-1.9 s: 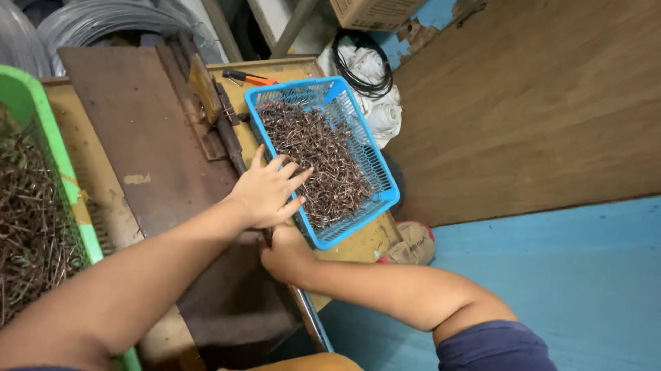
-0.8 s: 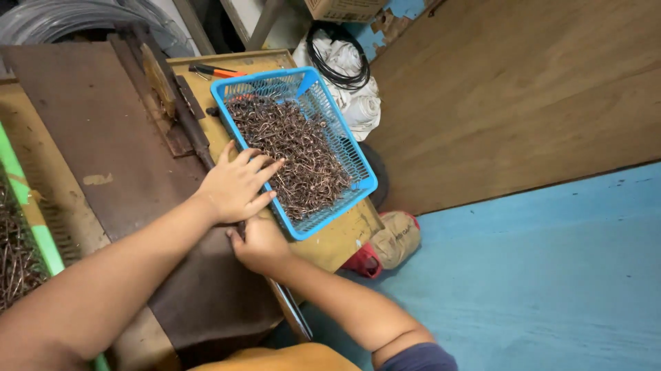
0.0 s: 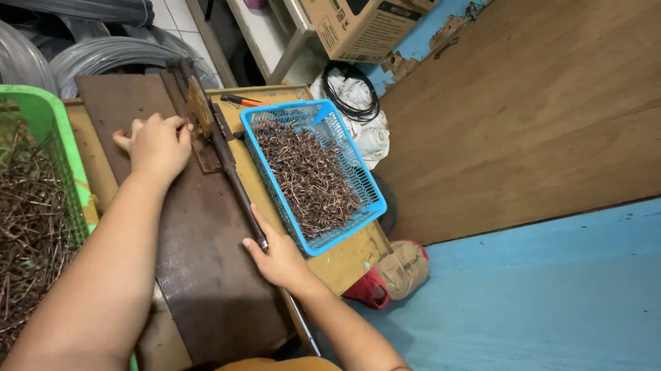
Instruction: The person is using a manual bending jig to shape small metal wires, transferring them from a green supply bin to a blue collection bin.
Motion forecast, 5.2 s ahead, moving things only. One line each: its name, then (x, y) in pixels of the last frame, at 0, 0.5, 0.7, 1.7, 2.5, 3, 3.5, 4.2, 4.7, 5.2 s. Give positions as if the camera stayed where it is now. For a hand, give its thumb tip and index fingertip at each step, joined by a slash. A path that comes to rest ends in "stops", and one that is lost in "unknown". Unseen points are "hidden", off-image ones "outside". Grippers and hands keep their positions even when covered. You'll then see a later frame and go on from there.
long steel lever of the bending jig: (262, 241) (281, 215) (283, 208) (268, 241) stops
left hand: (186, 125)/(188, 129) (178, 137)/(183, 138) (178, 135)/(183, 135) (137, 221)/(139, 224) unknown
right hand: (246, 242)/(252, 205) (265, 224)/(266, 181) (267, 216)/(268, 169) (252, 243)/(260, 203) stops

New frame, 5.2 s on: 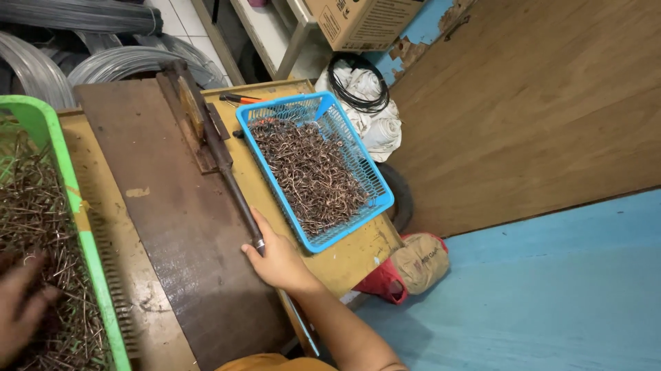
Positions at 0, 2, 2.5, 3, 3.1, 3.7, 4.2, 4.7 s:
long steel lever of the bending jig: (259, 243) (260, 245) (258, 244) (258, 243) (258, 243) (262, 242) (275, 202) (272, 208)
small bunch of copper wire pieces: hidden hidden hidden hidden outside (82, 197) (172, 137) (185, 135)
right hand: (245, 246)/(251, 207) (244, 249)/(251, 209) (242, 248)/(251, 208) (242, 247)/(251, 206) (242, 246)/(251, 205) (251, 248)/(255, 202) (265, 213)/(262, 168) (260, 217)/(259, 172)

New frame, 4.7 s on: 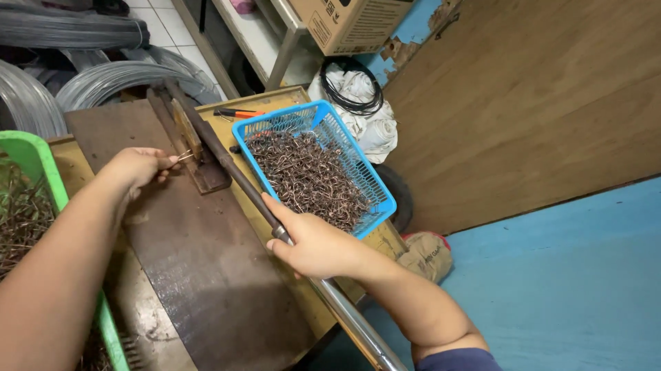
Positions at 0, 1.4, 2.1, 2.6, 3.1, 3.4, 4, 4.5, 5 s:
long steel lever of the bending jig: (280, 232) (274, 254) (270, 255) stops
left hand: (179, 158)/(173, 161) (183, 157)/(179, 158) (189, 153)/(184, 155) (221, 172)/(222, 154) (305, 230)/(303, 194) stops
right hand: (269, 243)/(264, 194) (262, 263)/(259, 217) (257, 262)/(256, 216) (255, 260)/(259, 223) (253, 253)/(260, 246) (253, 260)/(262, 245) (251, 243)/(260, 242) (261, 253)/(261, 247) (259, 252)/(259, 238)

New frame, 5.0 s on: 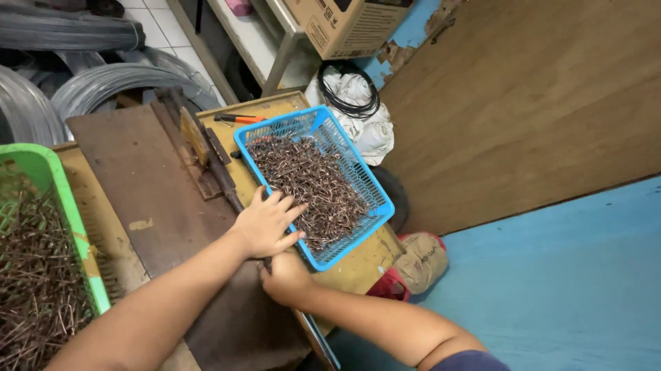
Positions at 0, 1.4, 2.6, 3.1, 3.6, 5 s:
long steel lever of the bending jig: (268, 262) (289, 227) (264, 269) (262, 264) (260, 268) (264, 264)
left hand: (305, 235)/(307, 202) (176, 168)/(188, 168) (144, 249)/(140, 249) (65, 183)/(61, 157) (49, 300)/(13, 239) outside
right hand: (260, 261)/(260, 246) (278, 247)/(270, 189) (251, 272)/(258, 229) (252, 269)/(258, 228) stops

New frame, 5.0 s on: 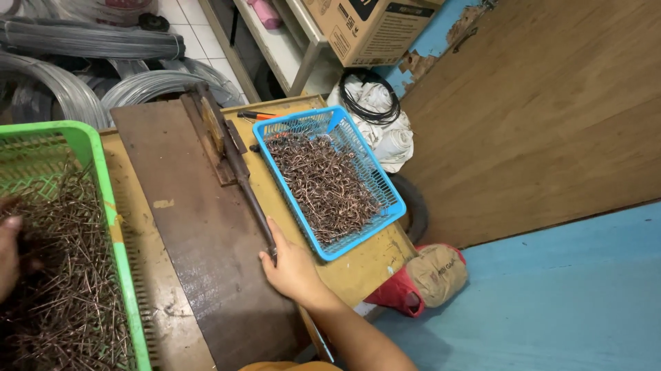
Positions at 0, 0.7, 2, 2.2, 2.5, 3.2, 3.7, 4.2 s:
long steel lever of the bending jig: (273, 250) (273, 250) (287, 224) (286, 218) (284, 221) (278, 232) (278, 237) (276, 239)
small bunch of copper wire pieces: hidden hidden (191, 177) (194, 166) (196, 148) (214, 147) stops
left hand: (13, 213)/(14, 197) (120, 209)/(117, 200) (174, 163)/(169, 161) (172, 151)/(165, 151) (181, 150)/(171, 149) (207, 145)/(200, 149) stops
right hand: (262, 253)/(269, 217) (262, 254)/(266, 213) (275, 232)/(271, 188) (274, 225)/(272, 183) (273, 227)/(270, 185) (265, 243)/(264, 201) stops

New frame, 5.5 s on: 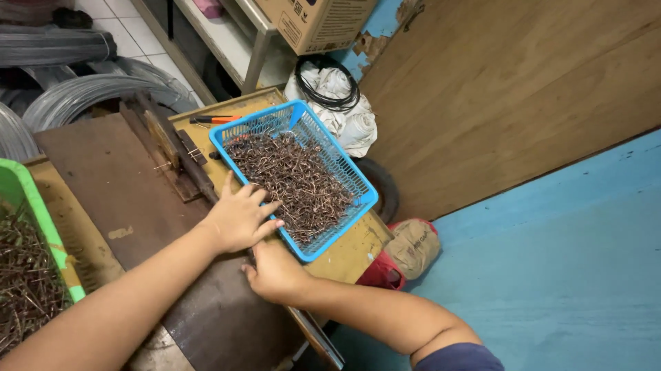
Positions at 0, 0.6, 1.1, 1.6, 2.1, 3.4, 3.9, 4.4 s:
left hand: (281, 223)/(278, 203) (278, 219)/(280, 194) (275, 223)/(278, 199) (276, 225)/(276, 198) (134, 160)/(123, 148) (113, 240)/(120, 243) (38, 175)/(10, 145) (30, 269)/outside
right hand: (240, 262)/(247, 242) (239, 258)/(248, 254) (238, 256)/(242, 246) (235, 258)/(243, 254) (237, 262)/(235, 224) (245, 266)/(240, 231) stops

